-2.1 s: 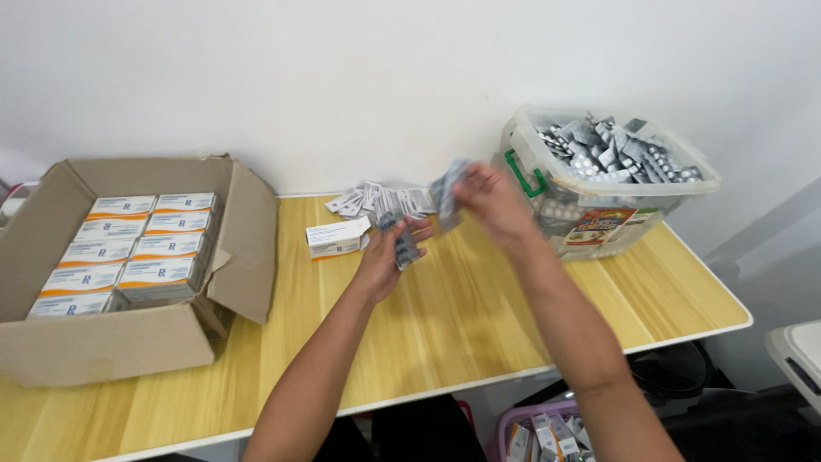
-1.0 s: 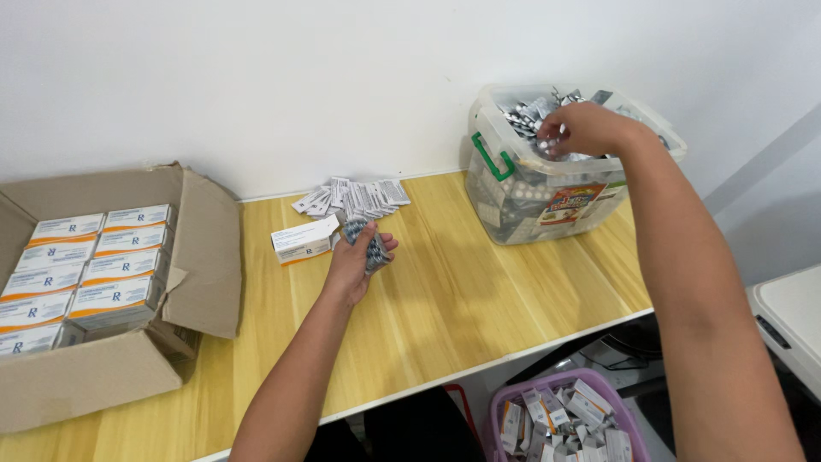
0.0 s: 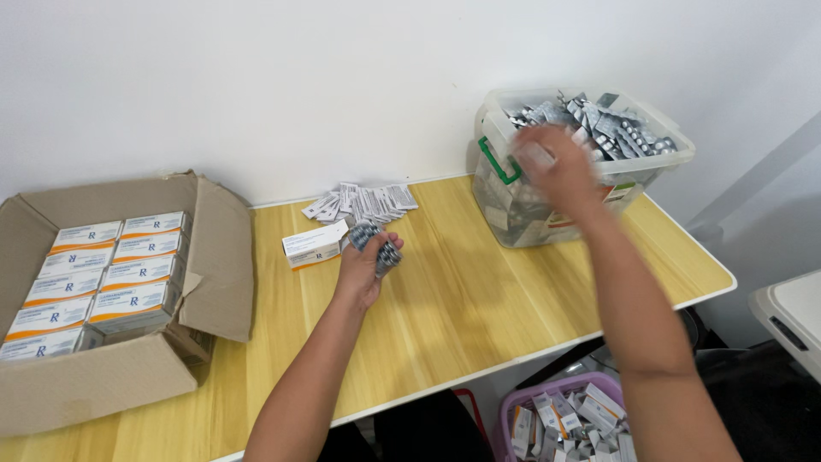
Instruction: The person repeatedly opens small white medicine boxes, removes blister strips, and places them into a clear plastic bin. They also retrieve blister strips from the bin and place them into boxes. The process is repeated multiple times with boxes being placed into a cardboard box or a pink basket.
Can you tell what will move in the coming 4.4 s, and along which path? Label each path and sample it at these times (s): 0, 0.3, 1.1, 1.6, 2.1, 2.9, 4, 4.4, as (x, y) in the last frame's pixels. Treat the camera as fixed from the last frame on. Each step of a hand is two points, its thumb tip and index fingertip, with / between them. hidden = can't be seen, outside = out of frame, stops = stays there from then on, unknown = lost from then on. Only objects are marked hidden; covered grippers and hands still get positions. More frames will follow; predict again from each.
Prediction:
stack of silver blister strips: (376, 246) (371, 246) (378, 241) (374, 244) (387, 254) (396, 254) (371, 242) (374, 241)
silver blister strip: hidden (627, 133) (493, 161) (385, 241) hidden hidden hidden hidden
left hand: (383, 233)/(385, 230) (379, 233)/(379, 230) (387, 231)/(386, 223) (388, 238)/(387, 230) (390, 235)/(398, 239) (390, 230)/(402, 242) (379, 226)/(379, 225) (379, 227)/(376, 223)
right hand: (522, 160)/(521, 149) (625, 135)/(639, 127) (512, 137)/(509, 139) (390, 248)/(380, 216) (383, 290)/(368, 218) (388, 293)/(372, 215) (391, 242)/(386, 232) (394, 235)/(390, 228)

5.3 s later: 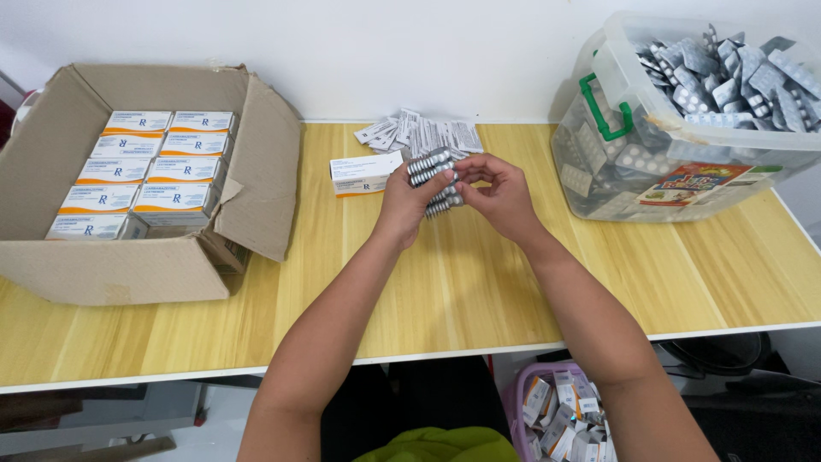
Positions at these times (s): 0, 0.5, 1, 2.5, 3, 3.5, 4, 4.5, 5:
stack of silver blister strips: (435, 182) (434, 183) (434, 183) (435, 181) (436, 181) (431, 181) (445, 171) (447, 169) (439, 178)
white and orange medicine box: (364, 175) (364, 175) (364, 175) (364, 175) (364, 175) (364, 175) (364, 175) (378, 172) (394, 170)
left hand: (449, 172)/(441, 164) (448, 171)/(439, 163) (448, 172)/(439, 163) (446, 170)/(439, 163) (445, 170)/(438, 162) (443, 170)/(437, 163) (447, 169)/(434, 154) (393, 196)/(378, 156) (406, 183)/(401, 154)
right hand: (456, 187)/(455, 168) (448, 196)/(451, 160) (445, 200)/(451, 163) (440, 202)/(452, 160) (434, 209)/(451, 159) (426, 219)/(443, 160) (441, 190)/(462, 161) (455, 174)/(447, 176) (447, 181)/(438, 181)

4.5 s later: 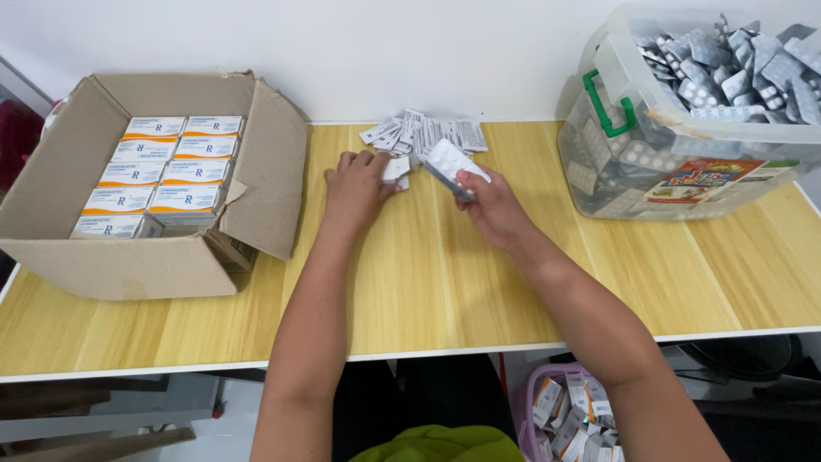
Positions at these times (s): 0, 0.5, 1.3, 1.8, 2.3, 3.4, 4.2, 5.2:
stack of silver blister strips: (454, 169) (446, 179) (442, 187) (437, 192) (439, 194) (453, 170) (444, 175) hidden
white and orange medicine box: (385, 173) (400, 171) (402, 169) (405, 174) (413, 182) (449, 180) (443, 186) (449, 188)
left hand: (401, 196)/(387, 157) (413, 183)/(409, 155) (415, 178)/(410, 152) (411, 182)/(410, 160) (419, 185)/(417, 162) (445, 205)/(437, 173) (443, 213)/(429, 173) (446, 204)/(435, 164)
right hand: (462, 174)/(455, 176) (454, 181)/(446, 181) (451, 188)/(446, 186) (444, 193)/(444, 194) (444, 195)/(444, 195) (448, 202)/(448, 172) (441, 210)/(446, 183) (456, 184)/(457, 177)

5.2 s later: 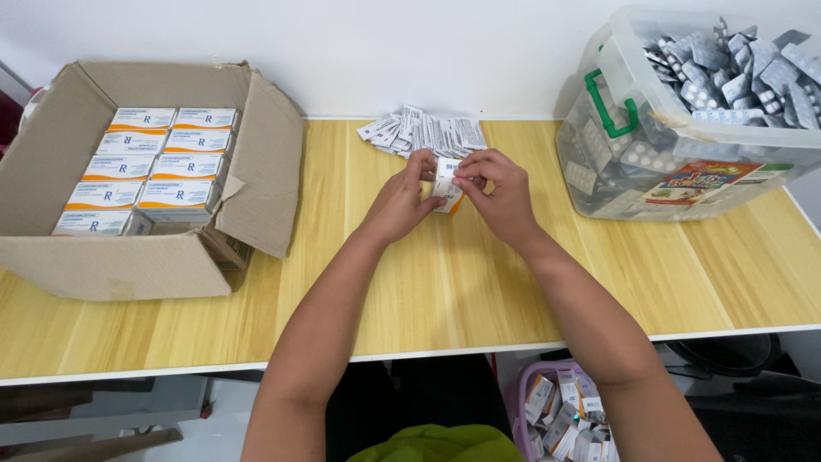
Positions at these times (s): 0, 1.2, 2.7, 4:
white and orange medicine box: (448, 185) (178, 215) (294, 228) (294, 228)
left hand: (442, 201)/(431, 160) (152, 234)/(190, 203) (410, 241)/(403, 212) (457, 286)/(440, 223)
right hand: (453, 180)/(454, 174) (430, 196)/(435, 163) (384, 169)/(384, 147) (490, 223)/(493, 205)

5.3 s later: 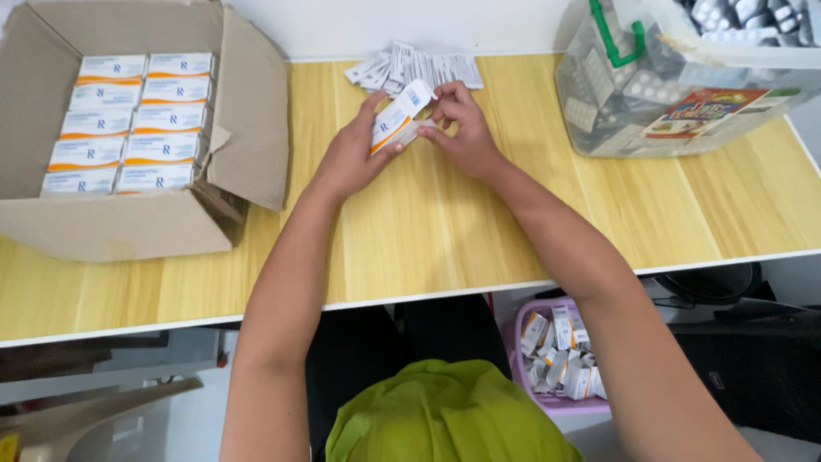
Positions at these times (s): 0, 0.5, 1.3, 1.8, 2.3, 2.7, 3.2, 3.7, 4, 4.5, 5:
white and orange medicine box: (399, 121) (399, 203) (366, 178) stops
bunch of silver blister strips: hidden hidden hidden (649, 37) (684, 3) outside (443, 110) (448, 161) (440, 174) (437, 175) (409, 174)
left hand: (400, 149)/(380, 94) (411, 220)/(399, 174) (622, 75)/(618, 72) (613, 79)/(611, 75) (614, 77)/(620, 64) (635, 39)/(626, 34) (416, 88)/(443, 83) (445, 174)/(422, 164) (450, 185)/(423, 163) (421, 170)/(415, 162) (394, 148)/(409, 156)
right hand: (420, 133)/(431, 123) (511, 145)/(517, 138) (607, 56)/(647, 31) (654, 31)/(650, 21) outside outside (474, 91)/(477, 76) (451, 140)/(449, 133) (435, 156)/(430, 149) (429, 167)/(427, 156) (426, 166)/(427, 157)

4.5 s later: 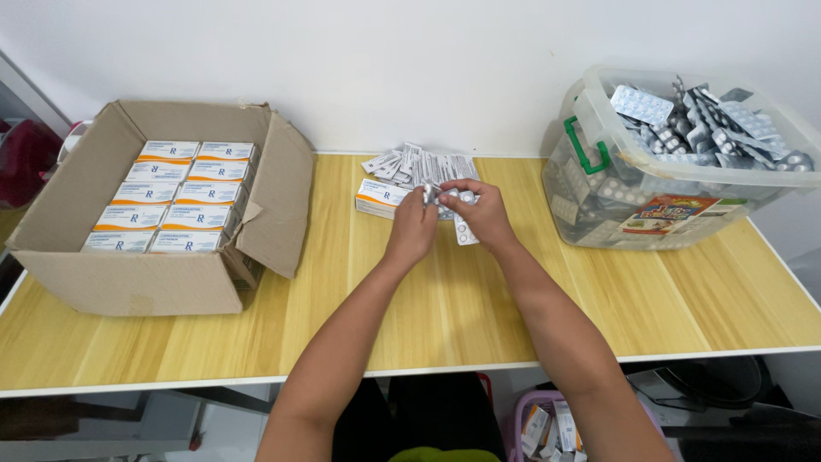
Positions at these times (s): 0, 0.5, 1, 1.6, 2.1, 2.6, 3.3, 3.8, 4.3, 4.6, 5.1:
bunch of silver blister strips: (449, 209) (422, 204) (410, 206) (450, 201) (428, 204) (416, 204) (428, 228) (434, 216) (435, 217) (440, 218) (428, 202)
left hand: (434, 202)/(429, 194) (411, 179)/(425, 187) (402, 182)/(412, 184) (451, 201)/(447, 198) (427, 192)/(433, 190) (402, 167)/(418, 172) (436, 196)/(450, 210) (439, 192)/(450, 211) (443, 199)/(452, 209) (450, 203)/(456, 208) (435, 195)/(440, 184)
right hand: (442, 200)/(442, 190) (439, 198)/(440, 190) (443, 194)/(447, 180) (474, 175)/(456, 170) (424, 214)/(425, 175) (420, 219)/(419, 178) (414, 258)/(422, 173) (425, 251)/(427, 165) (425, 252)/(428, 173) (429, 254)/(427, 183) (635, 98)/(647, 72)

